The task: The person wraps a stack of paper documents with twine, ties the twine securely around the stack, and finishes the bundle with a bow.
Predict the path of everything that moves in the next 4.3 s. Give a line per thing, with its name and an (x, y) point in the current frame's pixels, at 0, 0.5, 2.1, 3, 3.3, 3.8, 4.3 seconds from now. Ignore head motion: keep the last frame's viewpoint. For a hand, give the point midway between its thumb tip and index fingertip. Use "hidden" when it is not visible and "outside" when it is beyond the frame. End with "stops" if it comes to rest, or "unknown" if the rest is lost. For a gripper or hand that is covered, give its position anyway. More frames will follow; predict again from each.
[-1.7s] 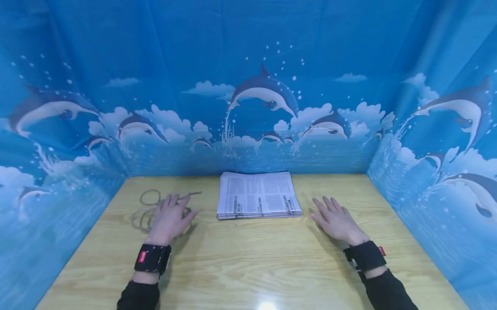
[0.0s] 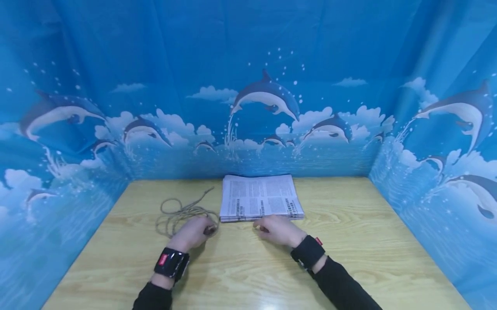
length of brown twine: (185, 215) (190, 218) (220, 220) (239, 227) (240, 227) (244, 229) (250, 229)
left hand: (208, 235) (212, 242) (182, 239) (186, 223) (195, 225) (201, 223) (209, 217)
right hand: (254, 232) (225, 231) (317, 203) unknown

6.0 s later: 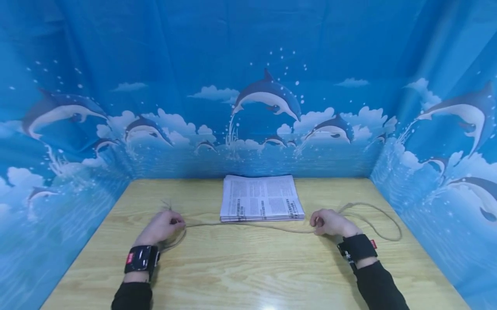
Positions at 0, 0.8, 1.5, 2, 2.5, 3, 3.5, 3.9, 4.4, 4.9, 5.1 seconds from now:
left hand: (183, 225) (148, 222) (181, 229) (198, 238) (190, 235) (199, 230) (218, 215) (222, 207) (222, 209) (227, 198) (225, 197)
right hand: (312, 231) (342, 229) (315, 234) (317, 231) (317, 232) (314, 226) (298, 213) (297, 213) (295, 214) (291, 214) (291, 213)

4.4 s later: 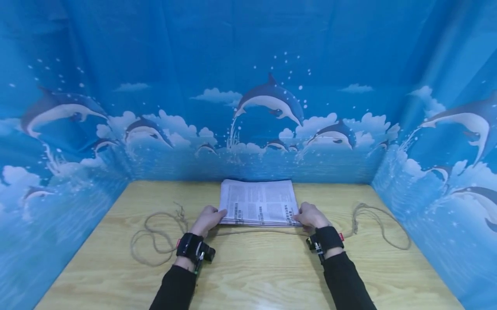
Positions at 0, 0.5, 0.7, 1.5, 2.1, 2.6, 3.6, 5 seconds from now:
stack of printed papers: (259, 202) (256, 203) (256, 202) (257, 201) (255, 210) (248, 215) (255, 228) (259, 229)
left hand: (221, 213) (226, 202) (224, 201) (219, 198) (213, 199) (223, 203) (227, 203) (225, 232)
right hand: (296, 220) (292, 219) (291, 218) (291, 196) (288, 198) (282, 202) (276, 220) (290, 229)

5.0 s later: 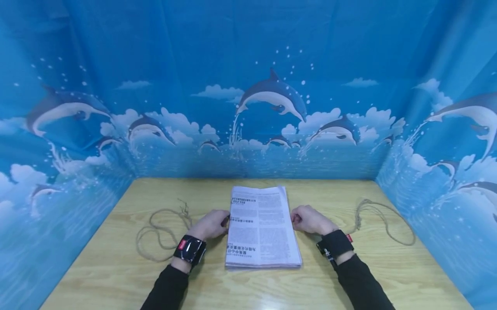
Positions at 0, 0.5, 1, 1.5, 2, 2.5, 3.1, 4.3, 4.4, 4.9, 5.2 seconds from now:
length of brown twine: (165, 232) (165, 232) (165, 232) (167, 231) (226, 224) (223, 223) (225, 216) (295, 207) (296, 208) (321, 209) (320, 207)
left hand: (229, 229) (232, 223) (229, 225) (228, 224) (224, 226) (216, 218) (225, 196) (238, 195) (240, 193) (245, 189) (248, 190)
right hand: (293, 225) (292, 220) (293, 221) (291, 219) (292, 219) (298, 213) (294, 196) (293, 182) (291, 183) (273, 189) (268, 194)

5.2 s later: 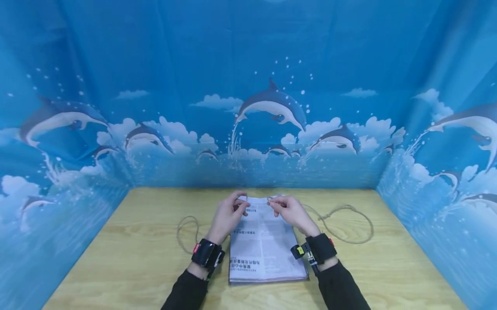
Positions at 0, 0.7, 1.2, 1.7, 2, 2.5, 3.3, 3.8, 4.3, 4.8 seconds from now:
length of brown twine: (322, 218) (316, 217) (313, 217) (259, 201) (259, 203) (255, 209) (263, 214) (263, 214) (257, 220) (257, 224)
left hand: (247, 200) (244, 204) (249, 205) (258, 212) (256, 207) (245, 208) (213, 193) (211, 192) (219, 195) (230, 231)
right hand: (268, 204) (266, 203) (261, 206) (262, 210) (260, 211) (268, 202) (325, 178) (329, 186) (272, 221) (280, 218)

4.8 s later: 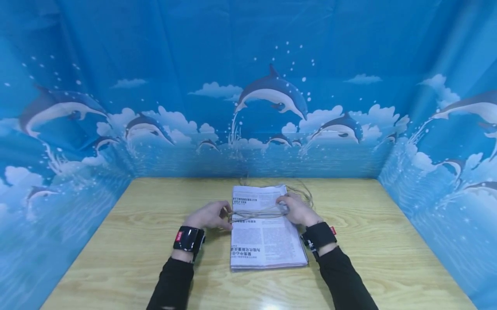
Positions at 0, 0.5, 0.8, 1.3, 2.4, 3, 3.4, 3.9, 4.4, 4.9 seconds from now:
length of brown twine: (258, 214) (256, 209) (255, 206) (249, 207) (255, 208) (255, 205) (257, 208) (257, 208) (258, 209) (257, 204)
left hand: (231, 220) (223, 213) (182, 195) (179, 190) (239, 212) (245, 206) (244, 217) (247, 209) (248, 217) (246, 206)
right hand: (280, 208) (274, 204) (275, 207) (272, 200) (270, 208) (265, 206) (263, 208) (264, 209) (266, 205) (267, 204)

